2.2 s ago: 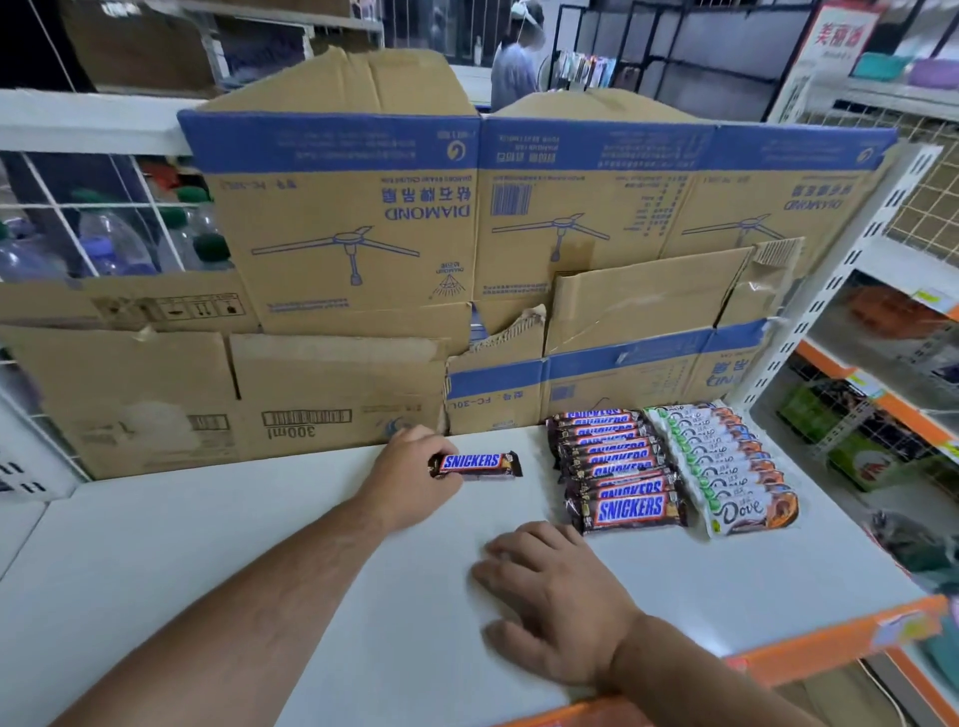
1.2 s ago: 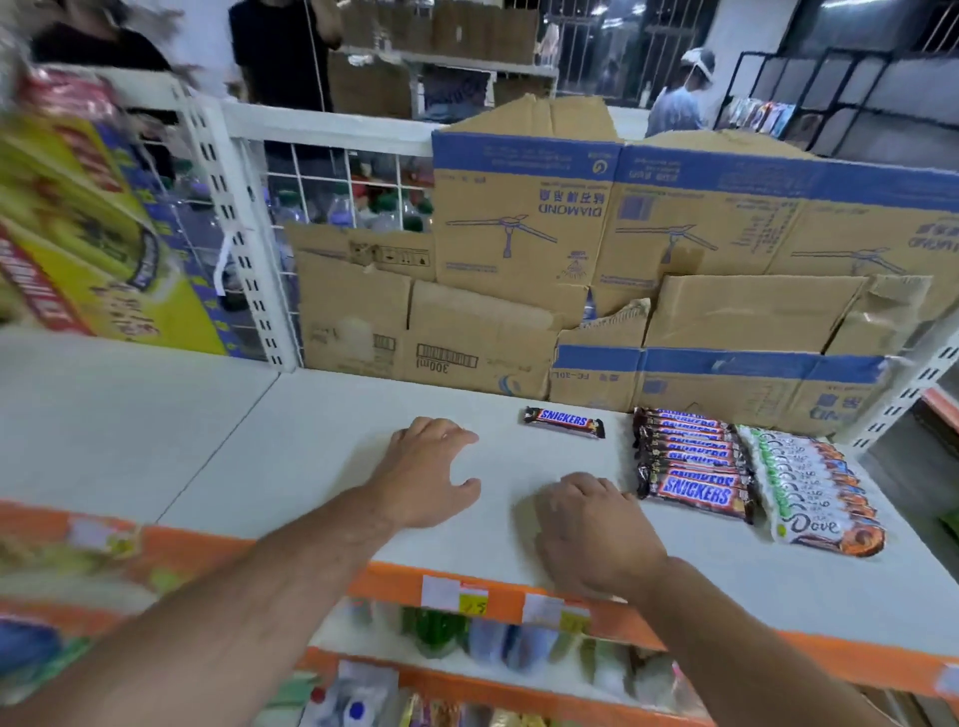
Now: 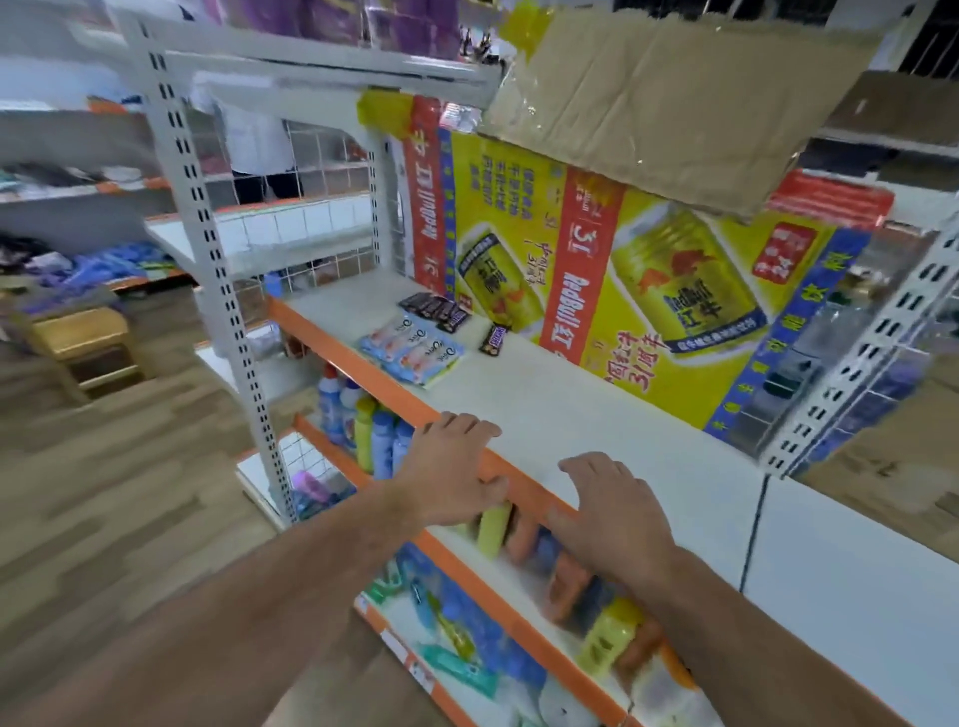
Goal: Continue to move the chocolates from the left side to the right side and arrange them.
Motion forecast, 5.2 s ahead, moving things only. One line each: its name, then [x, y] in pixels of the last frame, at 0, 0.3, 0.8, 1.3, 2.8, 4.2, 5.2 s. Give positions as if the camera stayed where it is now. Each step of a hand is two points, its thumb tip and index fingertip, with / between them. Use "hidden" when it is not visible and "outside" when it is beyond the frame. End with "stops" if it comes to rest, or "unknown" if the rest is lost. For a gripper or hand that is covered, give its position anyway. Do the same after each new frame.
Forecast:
long Snickers bar: [493, 340] [493, 340] [493, 340] [493, 334] [550, 404] outside outside
small Snickers bar: [456, 319] [456, 319] [456, 319] [456, 318] [519, 349] outside outside
left hand: [508, 473]/[501, 421] [461, 408]/[457, 372] [437, 328]/[441, 325] [433, 325]/[464, 315] [498, 344]/[503, 331] outside outside
right hand: [546, 500]/[556, 458] [505, 426]/[513, 399] [488, 354]/[499, 346] [471, 336]/[484, 327] [546, 408]/[550, 397] outside outside

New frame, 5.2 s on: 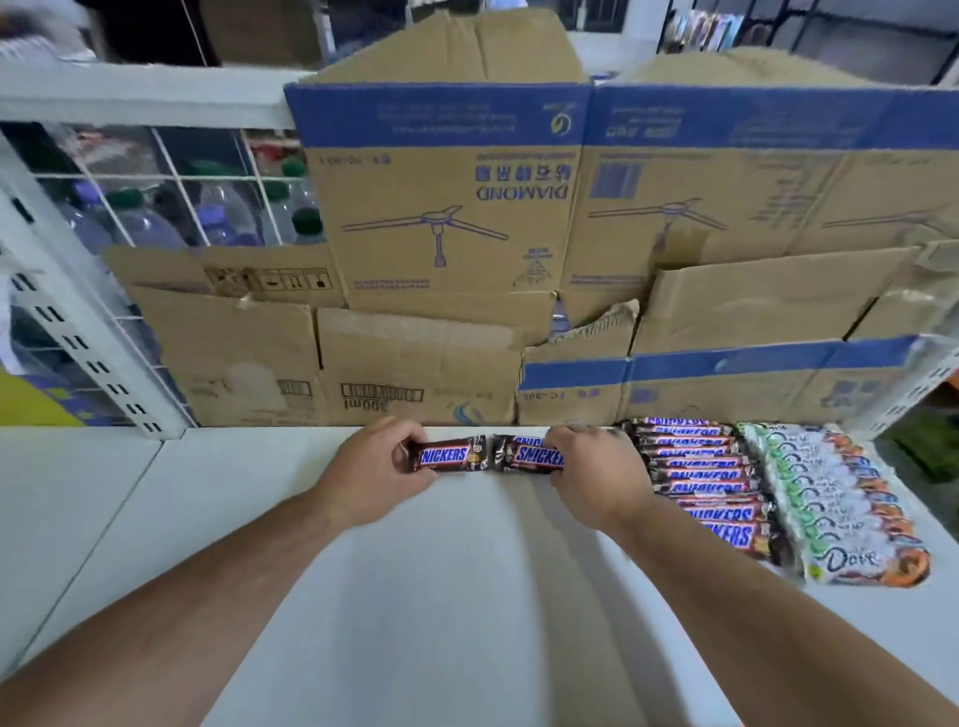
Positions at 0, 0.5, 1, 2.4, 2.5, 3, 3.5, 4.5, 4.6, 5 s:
long Snickers bar: [535, 456] [545, 459] [557, 460] stops
left hand: [429, 477]/[426, 453] [428, 480]/[423, 454] [417, 469]/[415, 432] [133, 669]/[127, 590] [51, 714]/[45, 626] outside outside outside outside outside
right hand: [565, 468]/[550, 449] [577, 467]/[559, 442] [448, 567]/[459, 534] [288, 652]/[311, 582] [193, 700]/[226, 612] outside outside outside outside outside

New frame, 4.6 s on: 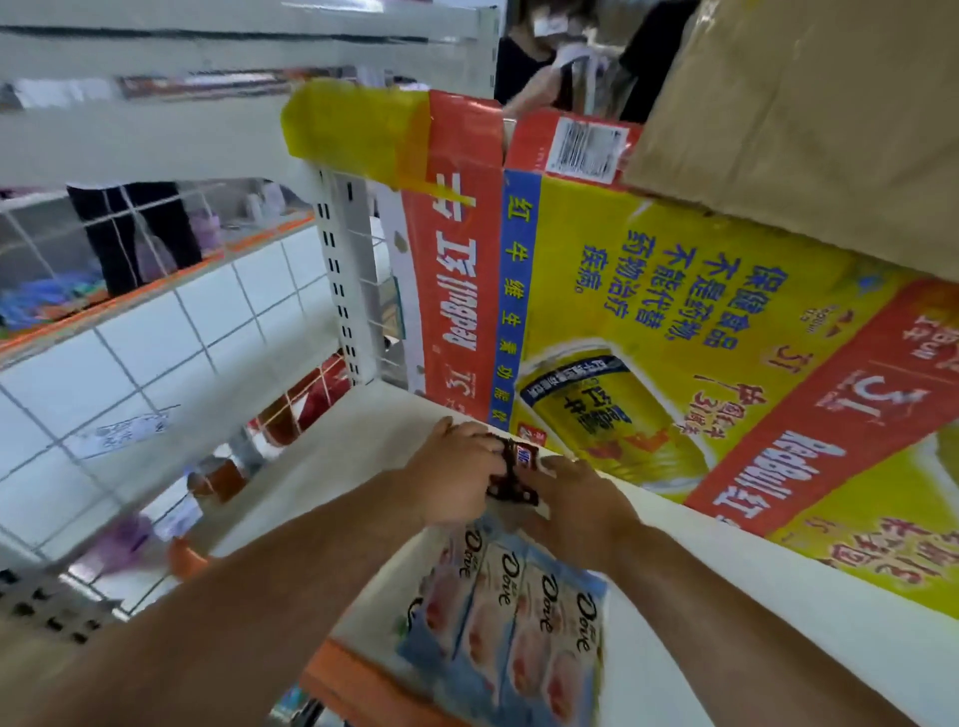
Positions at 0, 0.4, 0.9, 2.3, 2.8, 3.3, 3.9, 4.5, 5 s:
small Snickers bar: hidden [516, 482] [567, 498] outside outside outside outside outside outside
small Snickers bar: [520, 469] [560, 485] [643, 550] hidden outside outside outside outside outside
left hand: [475, 495]/[501, 481] [498, 481]/[528, 459] [549, 506]/[558, 483] outside outside outside outside outside outside
right hand: [510, 509]/[516, 467] [556, 508]/[575, 490] [645, 581]/[656, 551] unknown

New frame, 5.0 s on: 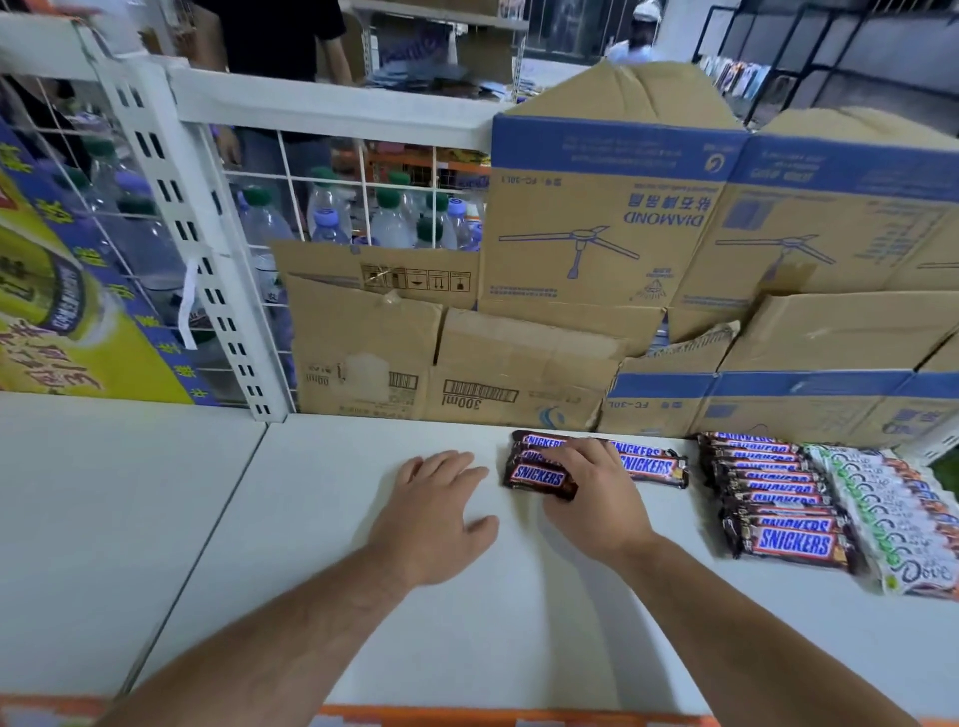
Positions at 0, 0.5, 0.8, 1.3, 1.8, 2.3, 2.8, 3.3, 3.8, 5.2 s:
left hand: [489, 515]/[484, 464] [489, 514]/[485, 463] [489, 516]/[485, 465] [404, 582]/[382, 505] outside outside outside outside outside outside
right hand: [559, 496]/[544, 455] [557, 489]/[548, 453] [555, 507]/[562, 467] [462, 613]/[480, 549] outside/[132, 620] outside outside outside outside outside

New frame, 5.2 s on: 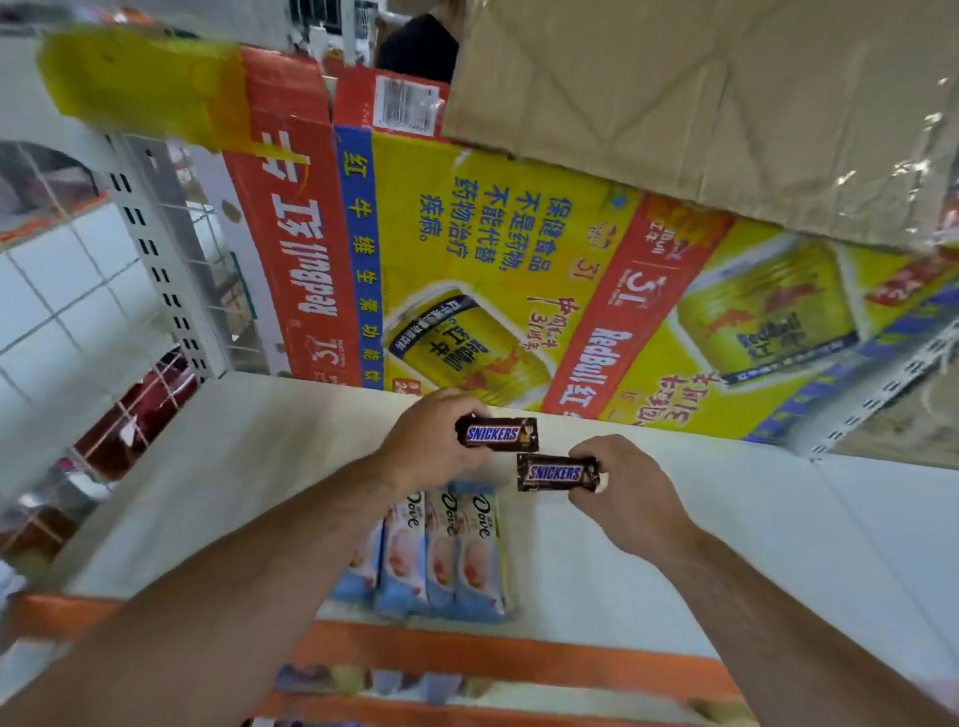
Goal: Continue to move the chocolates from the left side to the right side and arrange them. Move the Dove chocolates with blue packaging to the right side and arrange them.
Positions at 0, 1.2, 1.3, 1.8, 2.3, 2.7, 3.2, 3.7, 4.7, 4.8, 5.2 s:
small Snickers bar: [498, 433] outside outside outside outside stops
small Snickers bar: [559, 474] outside outside outside outside outside outside outside stops
left hand: [491, 454]/[489, 422] outside outside outside outside outside outside outside outside outside outside
right hand: [575, 493]/[572, 459] outside outside outside outside outside outside outside outside outside outside

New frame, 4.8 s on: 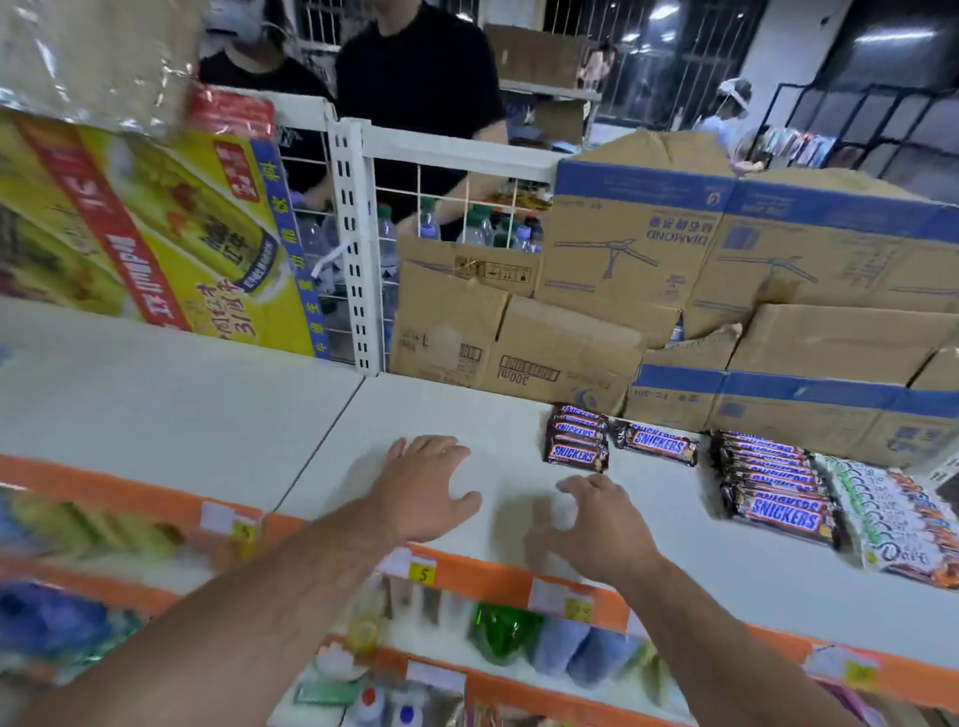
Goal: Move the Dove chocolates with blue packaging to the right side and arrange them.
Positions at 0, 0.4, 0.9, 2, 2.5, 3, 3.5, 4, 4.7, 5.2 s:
blue Dove chocolate bar: hidden outside outside outside outside outside outside [106, 379] [286, 416] [401, 397]
blue Dove chocolate bar: hidden outside outside outside [7, 342] [4, 355] [0, 342] [75, 421] [256, 473] [376, 436]
left hand: [478, 492]/[470, 445] [339, 527]/[335, 467] [37, 488]/[45, 436] outside outside outside outside/[10, 317] [71, 372]/[99, 359] [250, 426]/[277, 392] [372, 394]/[391, 375]
right hand: [531, 530]/[557, 483] [405, 546]/[422, 486] [93, 494]/[129, 439] outside outside/[20, 344] outside/[25, 352] outside/[6, 356] [60, 459]/[91, 414] [259, 510]/[274, 456] [382, 458]/[392, 425]

